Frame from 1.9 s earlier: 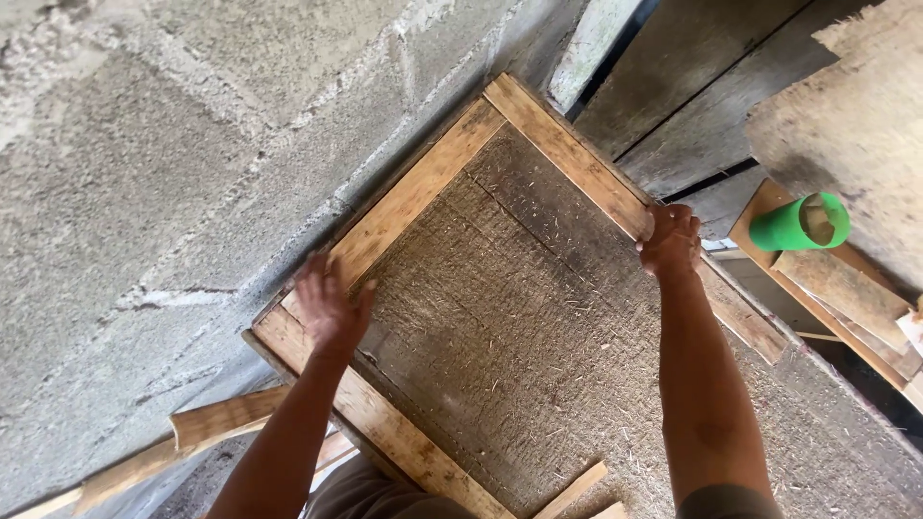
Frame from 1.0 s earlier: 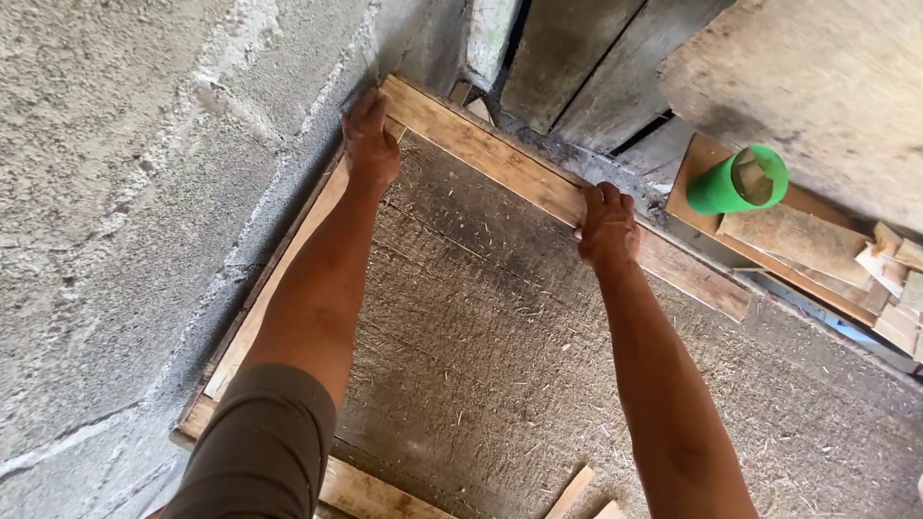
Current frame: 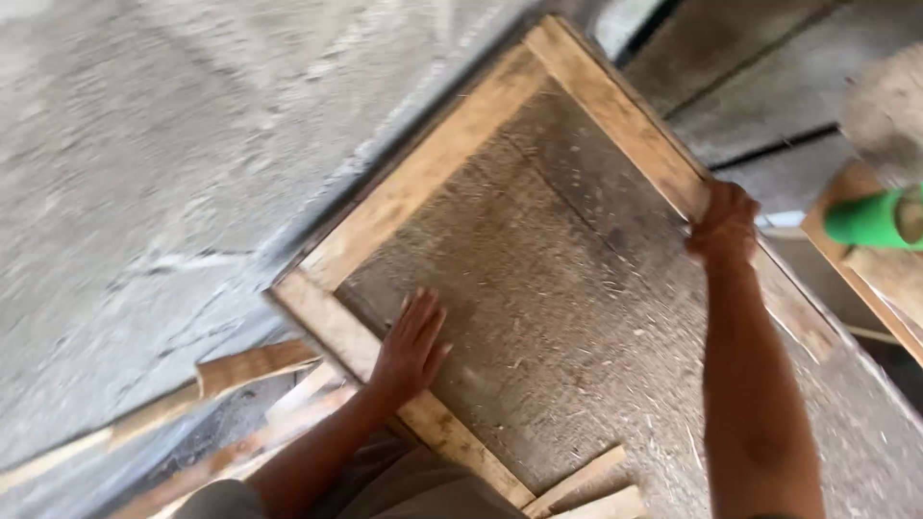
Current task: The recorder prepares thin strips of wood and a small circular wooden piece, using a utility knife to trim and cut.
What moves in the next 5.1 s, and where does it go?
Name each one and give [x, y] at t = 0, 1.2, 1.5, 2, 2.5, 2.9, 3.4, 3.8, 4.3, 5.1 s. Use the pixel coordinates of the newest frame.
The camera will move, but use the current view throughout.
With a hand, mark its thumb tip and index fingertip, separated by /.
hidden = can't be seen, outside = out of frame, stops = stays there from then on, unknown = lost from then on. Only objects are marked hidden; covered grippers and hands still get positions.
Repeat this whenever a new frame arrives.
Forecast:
short wood veneer offcuts: [588, 495] [555, 515] [538, 503] [529, 483] [538, 490] outside outside hidden hidden hidden
long straight wood veneer strip: [444, 431] [444, 431] [444, 431] [444, 431] [444, 431] [444, 431] [444, 431] [444, 431] outside outside
left hand: [446, 343]/[440, 306] outside/[486, 487] outside/[485, 511] outside outside/[473, 518] outside/[473, 515] outside/[485, 493] [463, 464]/[442, 430] [374, 379]/[359, 351] [371, 369]/[374, 335]
right hand: [690, 224]/[710, 181] outside outside outside/[528, 501] [539, 518]/[535, 503] outside outside outside outside outside

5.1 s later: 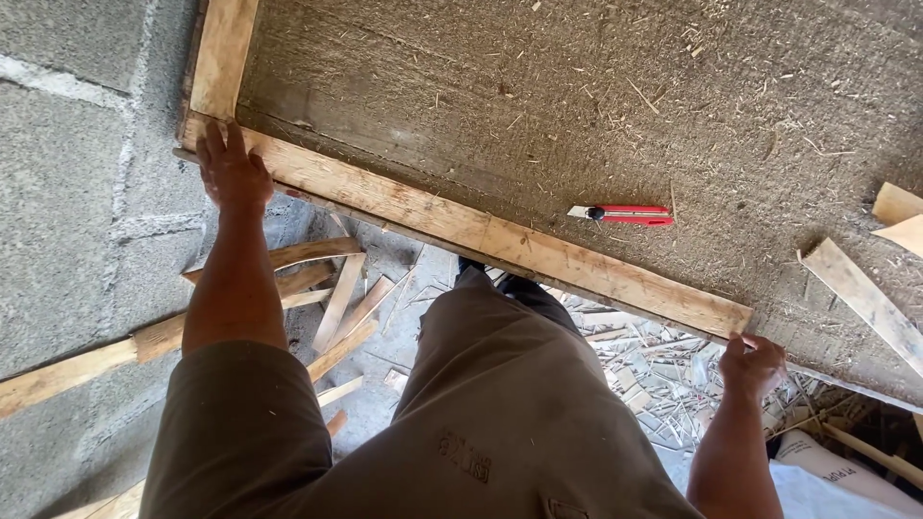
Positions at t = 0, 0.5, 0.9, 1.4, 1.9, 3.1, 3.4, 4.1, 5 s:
roll of brown paper tape: outside outside outside outside outside [681, 258] [681, 253] [677, 282] [679, 202]
long straight wood veneer strip: [469, 228] [473, 224] [467, 228] [408, 251] stops
left hand: [255, 154]/[229, 116] [259, 145]/[226, 115] [269, 157]/[233, 140] [433, 264]/[385, 245] [672, 313]/[661, 276] [666, 257]/[662, 247] [661, 254]/[660, 238] [682, 252]/[680, 245] [538, 168]/[536, 169]
right hand: [734, 337]/[742, 338] [728, 340]/[739, 339] [726, 341]/[749, 336] [822, 353]/[848, 345] outside [695, 297]/[767, 240] [733, 265]/[778, 236] [716, 272]/[709, 259] [688, 222]/[688, 220]

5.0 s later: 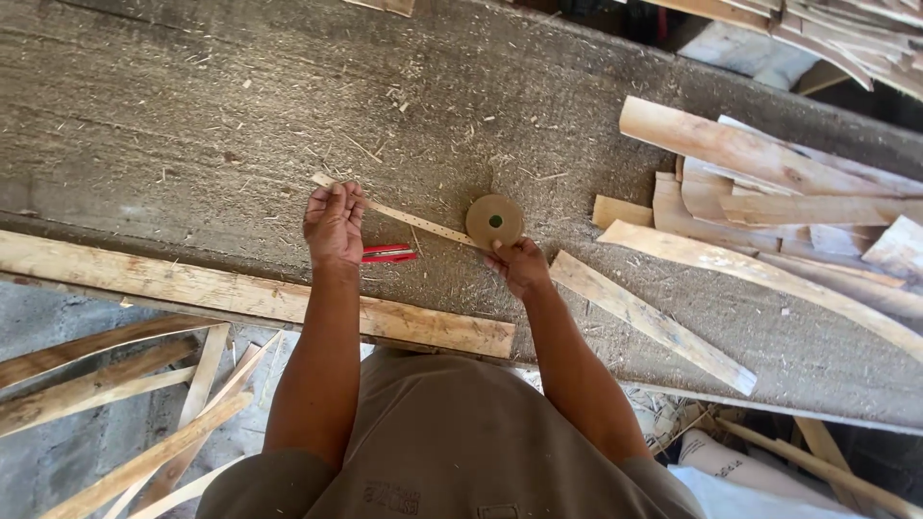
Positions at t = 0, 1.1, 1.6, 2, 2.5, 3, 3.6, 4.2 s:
green plastic cup: hidden outside outside outside [432, 74] [452, 149] [457, 181] [457, 181]
red utility knife: [378, 254] [378, 254] [378, 254] [378, 254] [378, 254] [378, 254] [333, 245] [449, 315]
left hand: [338, 186]/[336, 187] [346, 146]/[343, 149] [343, 149]/[340, 155] [344, 151]/[342, 153] [363, 162]/[360, 162] [355, 188]/[355, 196] [392, 217]/[394, 206] [436, 239]/[442, 228]
right hand: [497, 240]/[501, 238] outside outside outside [408, 86]/[432, 15] [417, 170]/[469, 112] [368, 265]/[370, 225] [472, 334]/[462, 323]

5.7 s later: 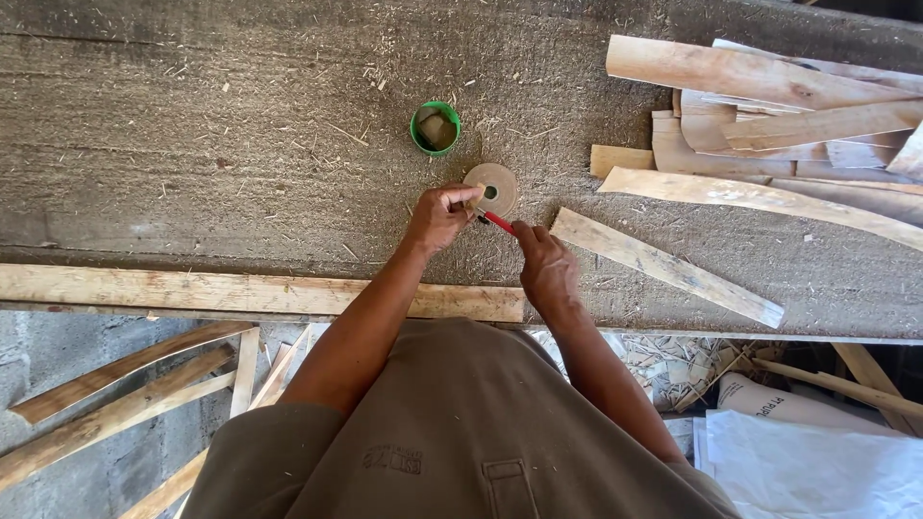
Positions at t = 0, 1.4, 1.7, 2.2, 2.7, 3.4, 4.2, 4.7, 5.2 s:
red utility knife: [500, 222] [516, 236] [513, 235] [510, 232] [519, 241] [515, 237] [510, 234] stops
left hand: [474, 209]/[481, 190] [478, 217]/[481, 204] [480, 221]/[485, 205] [484, 224]/[494, 207] [475, 214]/[476, 203] [473, 219]/[480, 203] [479, 219]/[487, 205] [482, 218]/[489, 206] [486, 219]/[497, 199]
right hand: [539, 250]/[518, 227] [547, 257]/[535, 237] [550, 258]/[530, 235] [544, 260]/[525, 232] [554, 270]/[539, 246] [550, 259]/[532, 236] [545, 259]/[527, 235] [546, 263]/[525, 238] [538, 261]/[523, 234]

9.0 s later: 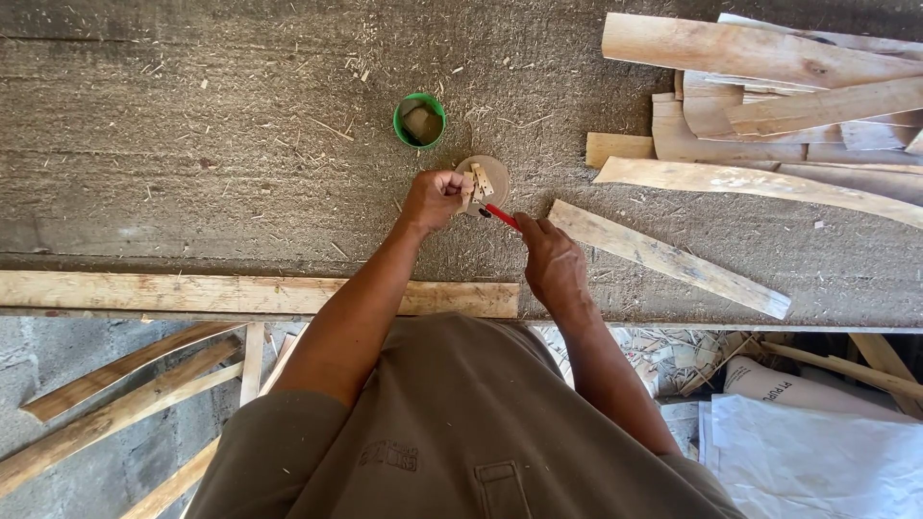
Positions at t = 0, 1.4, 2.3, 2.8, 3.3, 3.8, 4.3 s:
red utility knife: [503, 216] [505, 217] [519, 221] [526, 219] [554, 205] [559, 206] [572, 201]
left hand: [467, 199]/[468, 187] [451, 196]/[465, 171] [453, 193]/[463, 164] [448, 196]/[447, 164] [524, 176]/[530, 155] [444, 48]/[446, 45] [201, 158]/[183, 160]
right hand: [538, 241]/[519, 215] [537, 245]/[522, 222] [545, 245]/[535, 231] [549, 241]/[541, 227] [570, 226]/[564, 213] [571, 227]/[570, 216] [579, 225]/[582, 221]

